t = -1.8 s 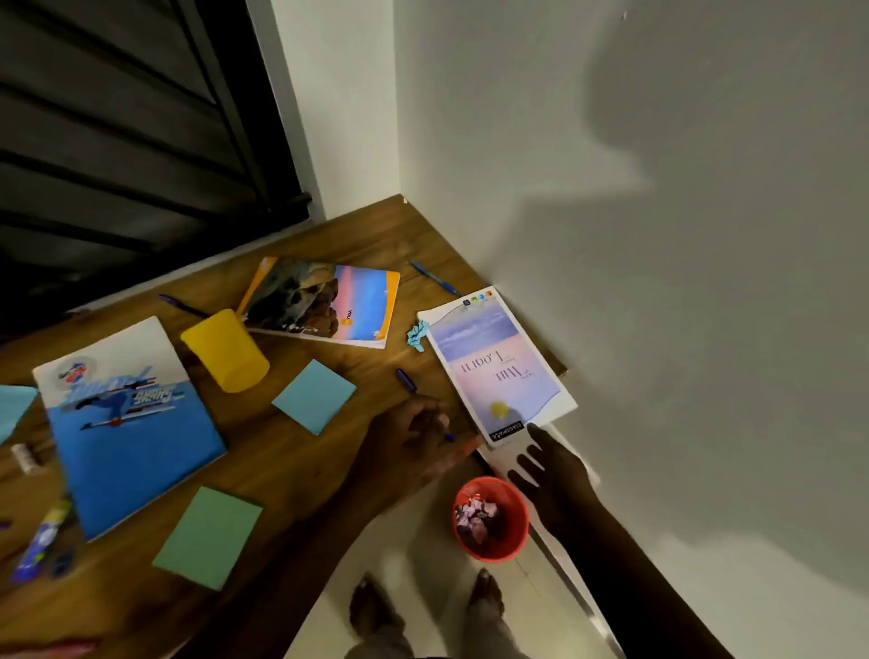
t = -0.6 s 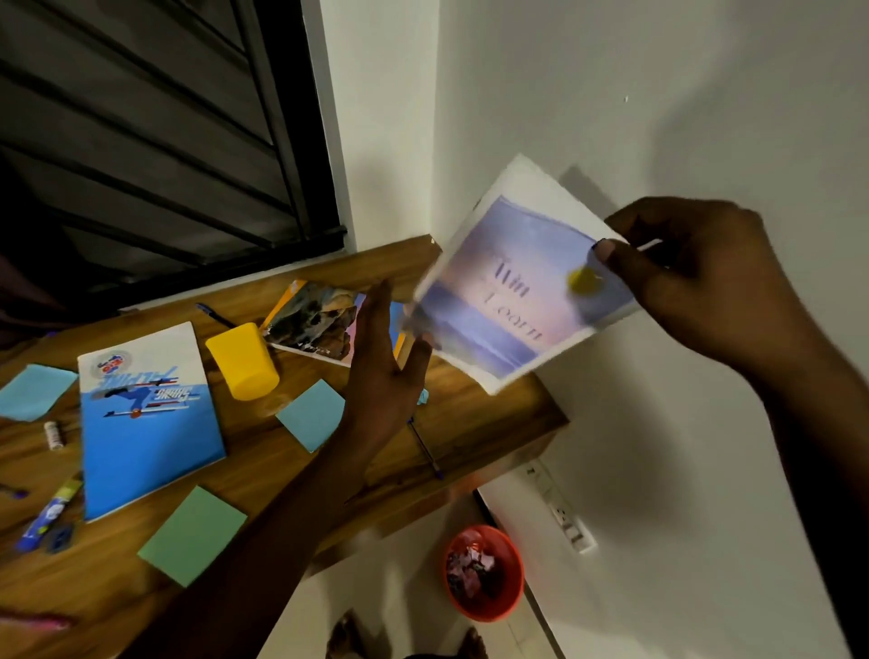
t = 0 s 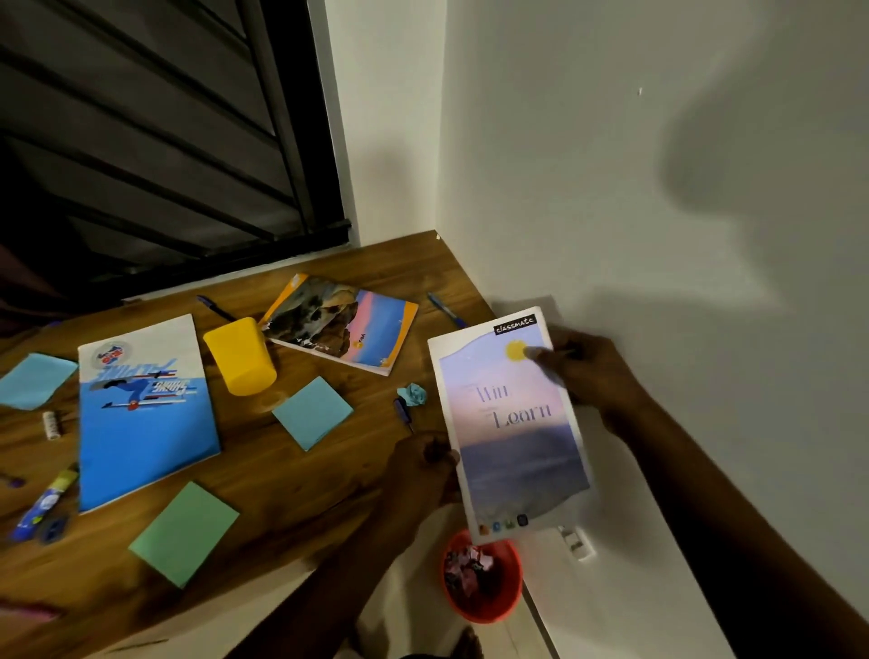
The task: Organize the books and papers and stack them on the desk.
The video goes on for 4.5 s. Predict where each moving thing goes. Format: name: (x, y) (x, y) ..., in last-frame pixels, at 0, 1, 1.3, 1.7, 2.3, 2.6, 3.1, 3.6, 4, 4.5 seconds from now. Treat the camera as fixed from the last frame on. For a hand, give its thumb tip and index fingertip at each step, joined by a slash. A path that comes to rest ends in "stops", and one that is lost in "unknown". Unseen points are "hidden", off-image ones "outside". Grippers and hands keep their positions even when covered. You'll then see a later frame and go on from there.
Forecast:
white and lavender Win Learn notebook: (509, 423) (481, 410) (481, 410) (481, 410) (481, 410) (481, 410) (481, 410) (481, 410) (481, 410) hidden
blue and white skiing notebook: (145, 405) (145, 405) (145, 405) (145, 405) (131, 402) (83, 344) (161, 317) (372, 357) (440, 383) (490, 423)
left hand: (455, 453)/(459, 447) (413, 427)/(401, 410) (287, 439)/(276, 429) (125, 473)/(110, 462) (119, 497)/(104, 484) (78, 435)/(54, 404) (108, 295)/(113, 262) (317, 321)/(322, 309) (386, 348)/(382, 343) (455, 426)/(437, 391)
right hand: (532, 354)/(536, 352) (454, 407)/(458, 386) (324, 425)/(325, 401) (200, 444)/(214, 409) (170, 444)/(184, 419) (119, 372)/(128, 344) (178, 248)/(190, 232) (434, 297)/(447, 265) (499, 392)/(495, 380) (540, 435)/(533, 410)

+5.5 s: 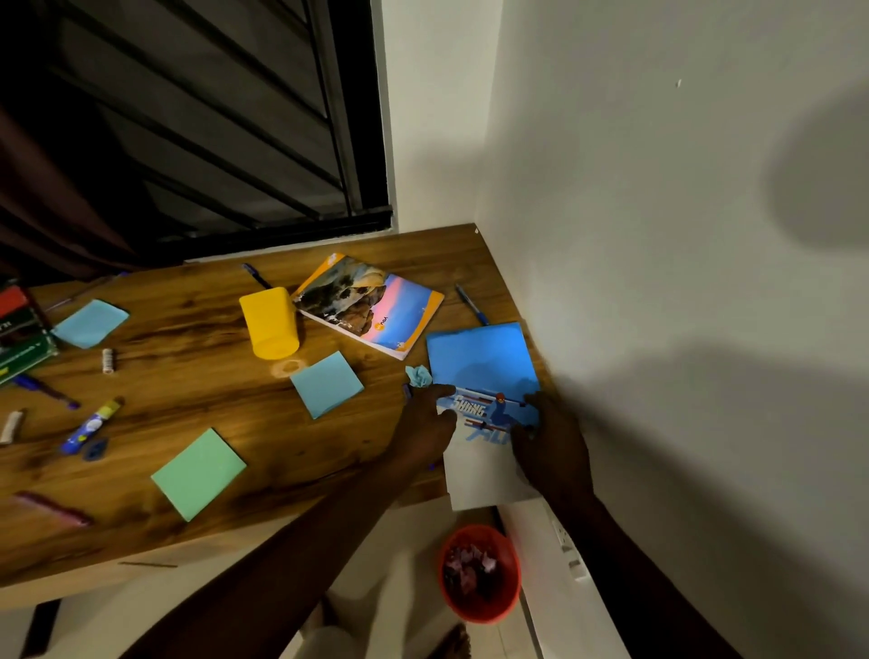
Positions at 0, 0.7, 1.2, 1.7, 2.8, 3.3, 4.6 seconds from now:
blue and white skiing notebook: (489, 409) (492, 378) (492, 378) (492, 378) (492, 378) hidden hidden
orange-edged landscape notebook: (368, 304) (368, 304) (372, 306) (370, 297) (486, 368) (495, 415) (521, 392)
left hand: (447, 413)/(451, 391) (362, 290)/(367, 284) (374, 298)/(392, 269) (368, 268)/(384, 251) (435, 363)/(438, 342) (466, 395)/(462, 392) (104, 443)/(105, 427)
right hand: (513, 429)/(526, 400) (384, 317)/(405, 319) (385, 315)/(416, 312) (409, 318)/(443, 306) (520, 360)/(519, 333) (517, 377)/(520, 363) (146, 426)/(148, 414)

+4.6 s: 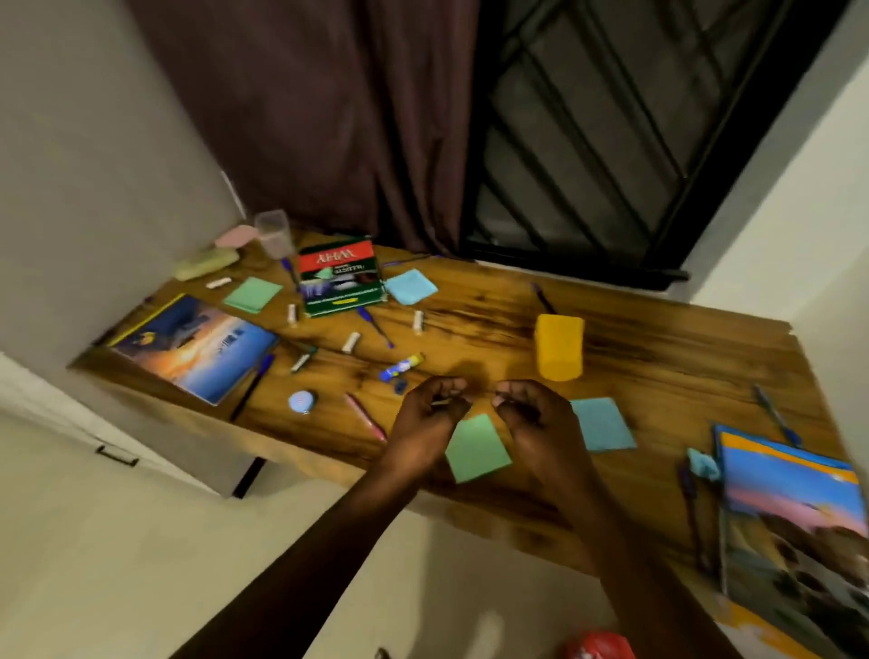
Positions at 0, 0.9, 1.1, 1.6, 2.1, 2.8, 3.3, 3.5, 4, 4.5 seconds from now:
The Quiet Ride car notebook: (194, 347) (194, 347) (190, 343) (188, 347) (150, 302) (330, 313) (552, 466) (640, 524) (785, 572) (811, 555)
left hand: (464, 398)/(468, 385) (173, 371)/(163, 362) (181, 369)/(168, 364) (177, 353)/(174, 364) (126, 295)/(100, 255) (281, 294)/(286, 289) (492, 444)/(508, 412) (561, 498)/(581, 457) (708, 539)/(722, 516) (728, 533)/(739, 523)
right hand: (495, 399)/(497, 389) (245, 348)/(257, 328) (240, 345)/(256, 323) (244, 351)/(259, 326) (189, 278)/(181, 261) (373, 315)/(376, 296) (620, 500)/(620, 477) (718, 567)/(711, 547) (852, 578)/outside (866, 576)/outside

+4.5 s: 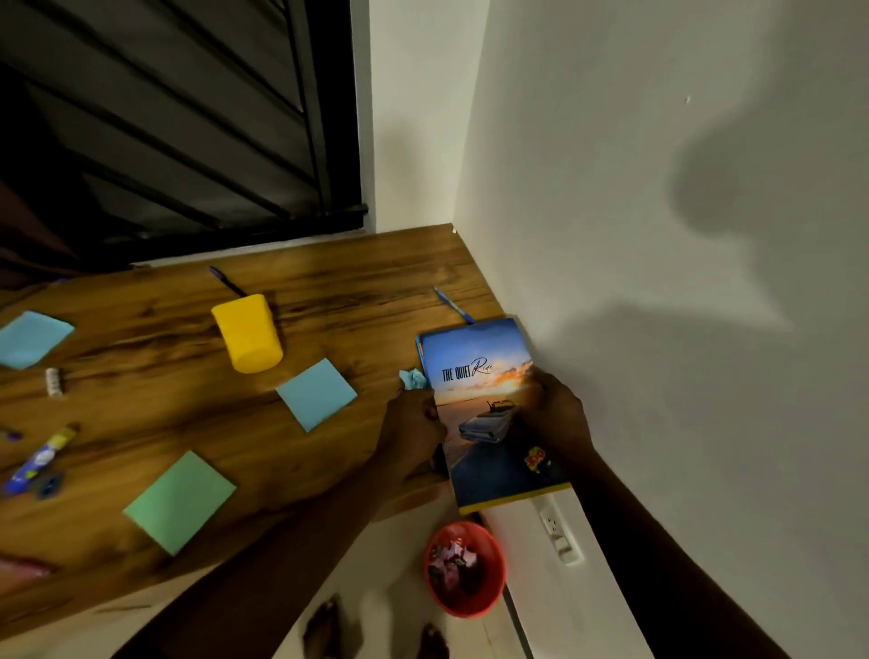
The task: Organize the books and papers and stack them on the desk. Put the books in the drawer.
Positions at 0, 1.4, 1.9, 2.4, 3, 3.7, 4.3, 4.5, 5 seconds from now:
wooden desk drawer: hidden (313, 537) (323, 543) (334, 550) (322, 569) (348, 612) (364, 649) (362, 653) (386, 652)
left hand: (435, 431)/(441, 417) (258, 578)/(279, 581) unknown
right hand: (518, 406)/(521, 387) (424, 527)/(417, 523) unknown

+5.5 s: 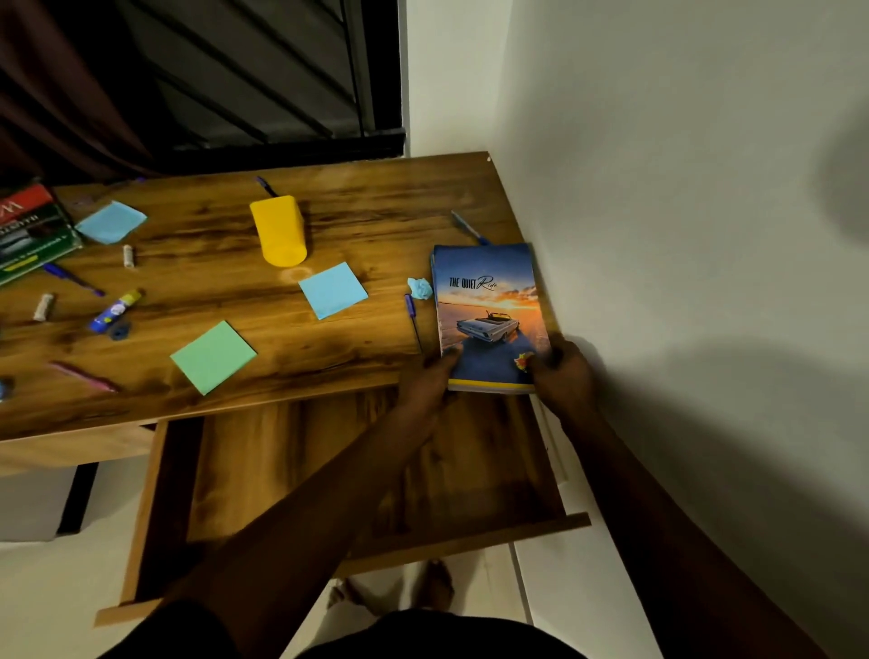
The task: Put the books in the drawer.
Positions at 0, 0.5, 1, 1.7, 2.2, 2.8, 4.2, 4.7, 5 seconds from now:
The Quiet Ride car notebook: (489, 314) (489, 314) (400, 366) (281, 533) (292, 480) (307, 459) (288, 455) stops
left hand: (463, 348)/(456, 346) (446, 344)/(445, 332) (324, 433)/(331, 406) (193, 636)/(208, 600) (234, 538)/(235, 524) (260, 501)/(245, 503) (36, 401)/(36, 389) outside outside
right hand: (527, 357)/(533, 346) (518, 345)/(515, 350) (417, 439)/(415, 396) (310, 591)/(305, 553) (317, 513)/(317, 502) (332, 490)/(353, 460) (117, 365)/(152, 371) (19, 277)/(52, 273) (22, 244)/(56, 241)

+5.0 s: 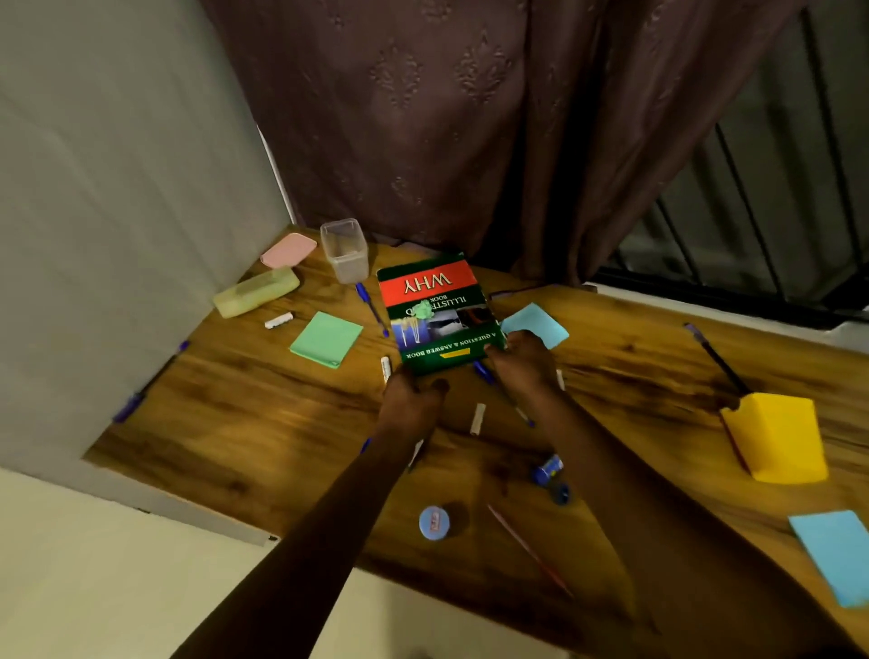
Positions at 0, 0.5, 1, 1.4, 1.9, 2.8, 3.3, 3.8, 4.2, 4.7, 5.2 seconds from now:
green and red Illustrated Book of Why: (439, 314) (438, 311) (481, 299) (579, 381) outside outside outside outside outside outside outside
left hand: (450, 383)/(433, 362) (434, 374)/(418, 353) (460, 390)/(443, 365) (568, 373)/(556, 291) outside outside outside outside outside outside outside
right hand: (485, 345)/(501, 344) (473, 327)/(494, 332) (513, 311)/(529, 302) (669, 355)/(684, 343) outside outside outside outside outside outside outside

